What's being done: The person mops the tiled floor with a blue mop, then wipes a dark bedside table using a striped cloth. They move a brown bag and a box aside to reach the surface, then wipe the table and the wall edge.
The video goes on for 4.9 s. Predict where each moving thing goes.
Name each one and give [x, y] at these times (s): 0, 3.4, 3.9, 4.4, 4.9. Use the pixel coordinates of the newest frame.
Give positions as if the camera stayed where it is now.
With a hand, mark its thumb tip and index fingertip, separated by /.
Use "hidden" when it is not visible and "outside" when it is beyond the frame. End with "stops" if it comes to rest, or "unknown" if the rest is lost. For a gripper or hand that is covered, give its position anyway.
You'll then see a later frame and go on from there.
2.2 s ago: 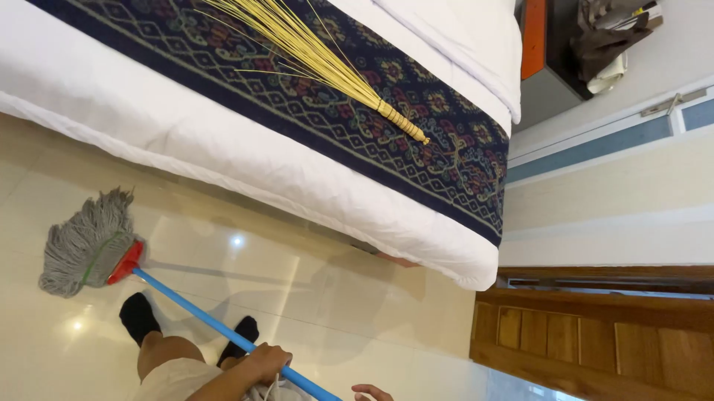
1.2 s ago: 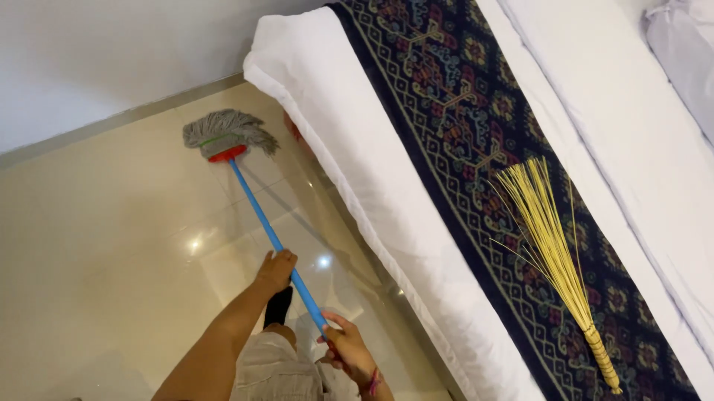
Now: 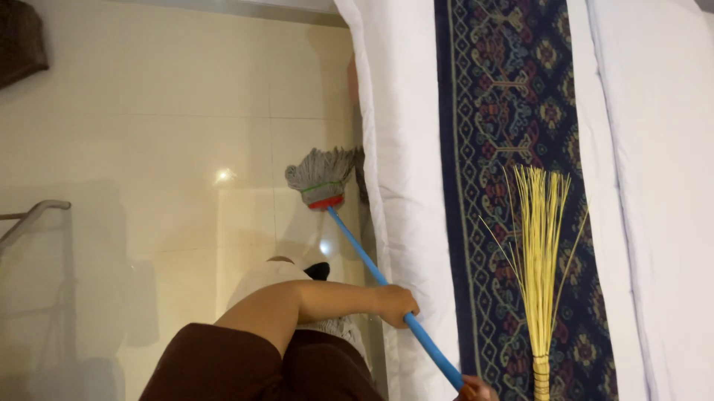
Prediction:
blue-handled mop with grey head: [359, 251] [439, 296] stops
blue and black checked cloth: hidden outside [248, 400] outside outside
left hand: [407, 324]/[400, 320] outside outside/[228, 393] outside outside
right hand: [462, 387]/[459, 377] [522, 319]/[533, 316] [313, 397]/[323, 364] outside outside

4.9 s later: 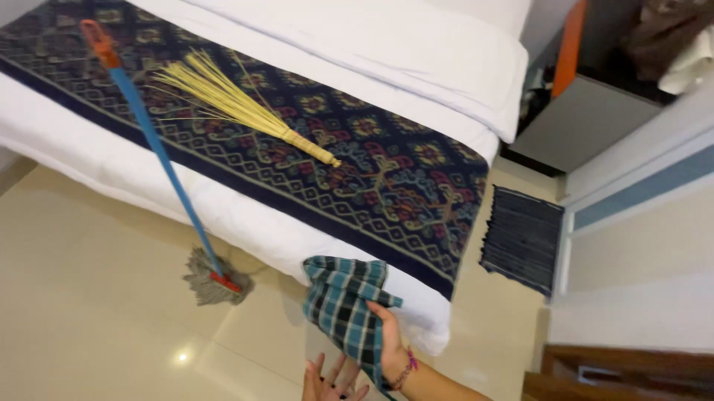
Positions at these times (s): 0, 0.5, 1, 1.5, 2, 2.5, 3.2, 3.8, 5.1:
blue and black checked cloth: [348, 306] [535, 296] [571, 227] [610, 149] [662, 64] [602, 56] [590, 66] [608, 49] [601, 35]
left hand: [308, 362]/[321, 354] [525, 284]/[509, 278] [570, 224]/[561, 220] [602, 120]/[603, 127] [555, 59]/[552, 66] [542, 12]/[536, 24] [551, 40]/[550, 46] [585, 10]/[589, 1] [588, 10]/[595, 6]
right hand: [371, 307]/[357, 310] [556, 315]/[550, 314] [577, 231]/[580, 217] [625, 158]/[608, 155] [646, 66]/[666, 61] [579, 59]/[603, 47] [568, 75]/[596, 53] [581, 47]/[613, 41] [591, 25]/[606, 39]

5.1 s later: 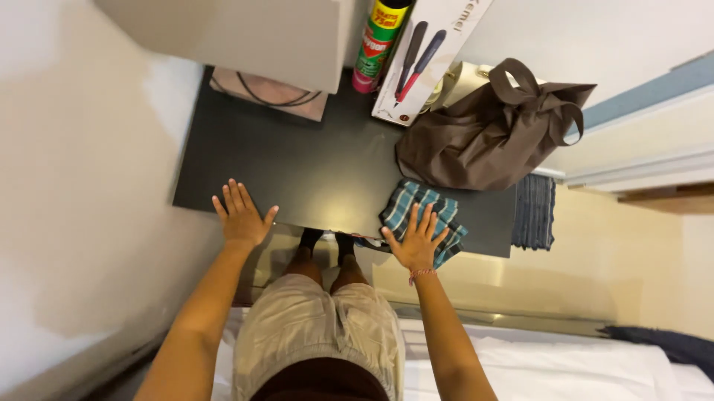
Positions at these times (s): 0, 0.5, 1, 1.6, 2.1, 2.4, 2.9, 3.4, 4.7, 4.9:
blue and black checked cloth: [422, 221] [380, 196] [366, 205] [442, 227] [360, 156] [344, 156] [410, 215] [437, 225] [357, 198] [336, 149]
left hand: [272, 206]/[240, 186] [275, 203]/[234, 175] [274, 205]/[231, 171] [255, 202]/[203, 168] [252, 212]/[201, 174] [251, 211]/[200, 173] [250, 206]/[198, 167] [252, 207]/[198, 169] [218, 173]/[202, 153] [217, 174]/[201, 156]
right hand: [382, 231]/[413, 205] [347, 213]/[355, 185] [331, 219]/[343, 189] [406, 220]/[428, 207] [327, 166]/[336, 138] [308, 166]/[323, 138] [377, 230]/[388, 203] [401, 227]/[424, 208] [322, 212]/[331, 185] [302, 166]/[309, 139]

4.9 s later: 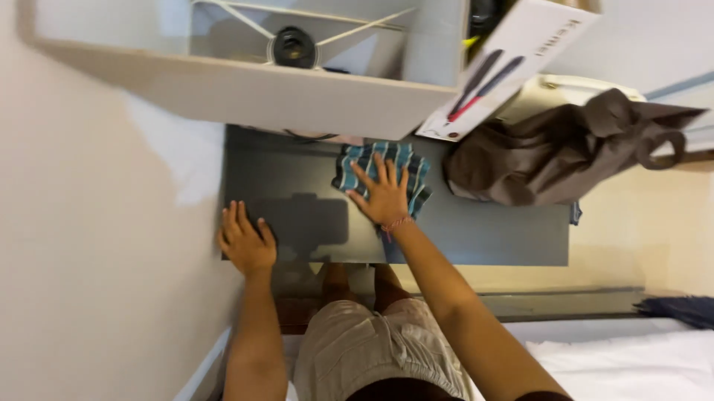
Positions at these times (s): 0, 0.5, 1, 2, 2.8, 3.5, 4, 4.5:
blue and black checked cloth: [382, 176] [392, 246] [423, 227] [404, 230] [316, 200] [382, 217] [401, 223] [419, 227]
left hand: [261, 221]/[242, 204] [258, 224]/[240, 208] [257, 215]/[235, 199] [250, 209]/[227, 193] [255, 210]/[229, 193] [252, 213]/[233, 196] [251, 194]/[233, 178] [255, 214]/[238, 196]
right hand: [348, 199]/[351, 168] [360, 271]/[361, 238] [383, 241]/[396, 211] [369, 244]/[376, 213] [303, 235]/[282, 208] [357, 245]/[350, 214] unknown

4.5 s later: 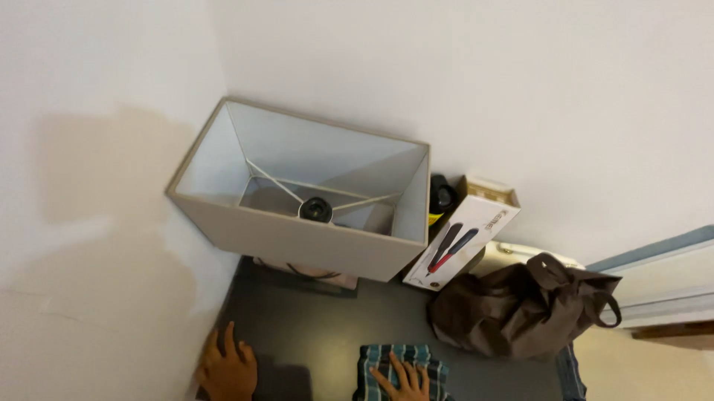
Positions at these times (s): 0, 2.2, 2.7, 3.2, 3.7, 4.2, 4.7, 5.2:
blue and black checked cloth: [402, 374] [388, 348] [383, 320] [398, 389] [401, 379] [280, 305] [318, 336] [412, 389]
left hand: [240, 343]/[229, 323] [243, 349]/[222, 341] [250, 350]/[229, 341] [248, 350]/[226, 340] [250, 348]/[229, 338] [254, 352]/[231, 339] [247, 349]/[226, 337] [247, 350]/[225, 339]
right hand: [391, 377]/[373, 364] [428, 346]/[442, 323] [350, 323]/[352, 300] outside/[368, 378] outside/[371, 380] [252, 332]/[249, 303] [285, 356]/[287, 324] [378, 399]/[385, 365]

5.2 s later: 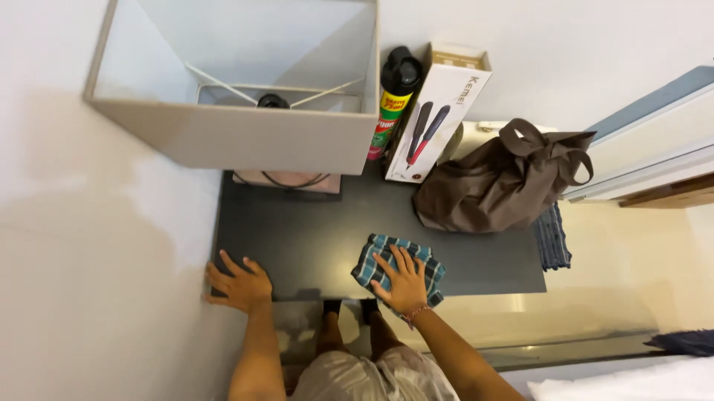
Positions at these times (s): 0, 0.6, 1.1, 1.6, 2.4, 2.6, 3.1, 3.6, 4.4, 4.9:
blue and black checked cloth: [399, 268] [380, 217] [378, 228] [479, 292] [378, 235] [374, 215] [368, 246] [481, 280] [374, 261] [332, 225]
left hand: [245, 258]/[222, 252] [248, 257]/[225, 249] [245, 257]/[222, 250] [259, 258]/[230, 251] [276, 250]/[239, 249] [276, 253]/[240, 250] [273, 251]/[236, 250] [275, 261]/[238, 250] [298, 284]/[244, 252] [305, 287]/[249, 256]
right hand: [370, 281]/[373, 253] [350, 221]/[359, 199] [349, 236]/[356, 213] [449, 286]/[460, 265] [348, 246]/[351, 219] [344, 224]/[347, 198] [341, 256]/[345, 229] [446, 271]/[461, 248] [347, 279]/[347, 251] [305, 242]/[305, 215]

